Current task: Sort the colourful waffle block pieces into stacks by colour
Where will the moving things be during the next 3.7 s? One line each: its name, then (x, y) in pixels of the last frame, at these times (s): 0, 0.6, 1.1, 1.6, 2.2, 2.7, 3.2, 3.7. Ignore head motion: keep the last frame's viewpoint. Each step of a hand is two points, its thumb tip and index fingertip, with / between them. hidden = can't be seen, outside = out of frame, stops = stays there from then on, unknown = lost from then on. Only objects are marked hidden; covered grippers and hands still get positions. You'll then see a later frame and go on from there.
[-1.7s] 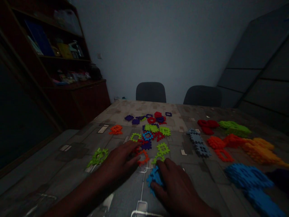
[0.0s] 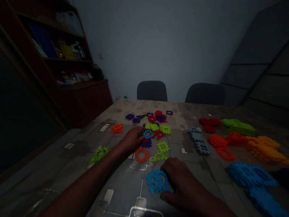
blue square frame piece: (161, 180) (157, 181) (176, 178) (182, 179) (182, 179) (182, 183) (181, 180) (181, 180)
blue square piece with round hole: (148, 134) (148, 134) (148, 134) (150, 135) (173, 161) (184, 175) (183, 178) (183, 178)
left hand: (145, 137)/(146, 130) (143, 131)/(142, 126) (145, 135)/(145, 130) (149, 139)/(149, 130) (168, 157)/(166, 157) (183, 182)/(180, 180) (163, 153)/(172, 148) (153, 184)/(158, 167)
right hand: (165, 200)/(161, 177) (165, 201)/(152, 174) (186, 190)/(175, 176) (192, 184)/(180, 166) (191, 172)/(182, 155) (190, 194)/(178, 175) (193, 192)/(178, 173) (192, 194)/(178, 174)

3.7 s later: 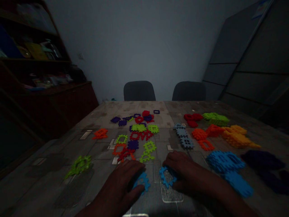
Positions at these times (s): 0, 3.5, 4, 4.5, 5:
blue square window piece: (142, 183) hidden (218, 156) (222, 158) (221, 159)
blue square frame piece: (168, 177) (249, 166) (243, 166) (239, 164) (237, 163)
blue square piece with round hole: (168, 175) (247, 164) (241, 164) (238, 163) (236, 162)
right hand: (177, 189)/(164, 172) (257, 177)/(243, 159) (251, 177)/(239, 163) (248, 176)/(235, 161) (244, 177)/(233, 161)

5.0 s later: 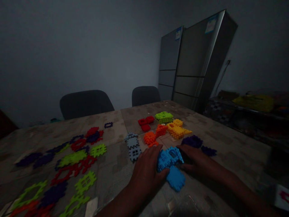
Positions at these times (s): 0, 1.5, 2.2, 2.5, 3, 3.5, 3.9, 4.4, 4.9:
left hand: (163, 171)/(162, 147) (161, 172)/(160, 149) (160, 172)/(160, 150) (159, 173)/(159, 151) (160, 173)/(160, 152) (161, 174)/(160, 152) (152, 181)/(155, 157) (153, 186)/(154, 160) (156, 183)/(154, 155)

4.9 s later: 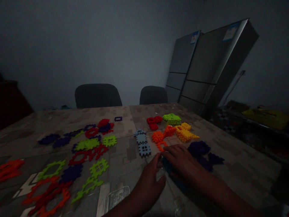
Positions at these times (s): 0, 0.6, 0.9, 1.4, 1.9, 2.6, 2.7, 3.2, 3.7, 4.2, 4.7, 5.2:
red triangle piece: (51, 193) (51, 193) (51, 193) (51, 193) (51, 193) (53, 208) (58, 216) outside outside outside outside outside
red triangle piece: (98, 152) (98, 152) (98, 152) (98, 152) (98, 152) (98, 152) (98, 152) (96, 154) (94, 164) outside outside outside
lime green triangle piece: (89, 187) (89, 187) (89, 187) (89, 187) (89, 187) (92, 195) (96, 200) (100, 199) (100, 199) (97, 200) (94, 200) (79, 198)
orange square piece with round hole: (55, 201) (55, 201) (55, 201) (55, 201) (55, 201) (45, 209) (58, 203) (63, 206) (53, 210) outside stops
left hand: (163, 180)/(162, 154) (163, 178)/(162, 152) (166, 176)/(166, 151) (147, 206)/(155, 171) (35, 202)/(46, 190) (49, 212)/(56, 202) outside/(55, 216) outside outside (39, 216)/(54, 206) outside outside/(65, 210)
right hand: (173, 170)/(159, 158) (187, 148)/(176, 142) (181, 149)/(174, 144) (173, 161)/(165, 152) (109, 213)/(92, 204) (103, 191)/(95, 194) (103, 186)/(95, 185) (98, 157)/(102, 151) (104, 167)/(103, 168) outside (112, 196)/(107, 191) outside/(77, 214)

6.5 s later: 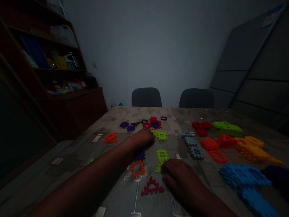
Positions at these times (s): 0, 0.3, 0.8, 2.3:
red triangle piece: (149, 144) (149, 144) (149, 179) (149, 185)
left hand: (152, 143)/(151, 141) (152, 142)/(150, 139) (141, 180)/(144, 178) (135, 175)/(135, 177)
right hand: (168, 177)/(165, 179) (170, 173)/(166, 175) (163, 185)/(159, 178) (160, 192)/(151, 186)

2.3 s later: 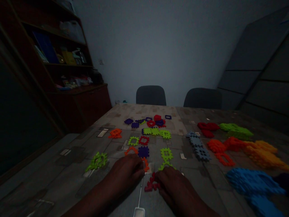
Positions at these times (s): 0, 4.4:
red triangle piece: (153, 184) (203, 124)
red triangle piece: (153, 183) (203, 123)
red triangle piece: (153, 181) (203, 122)
left hand: (139, 171)/(139, 173) (135, 156)/(138, 151)
right hand: (164, 189)/(155, 183) (205, 129)/(203, 132)

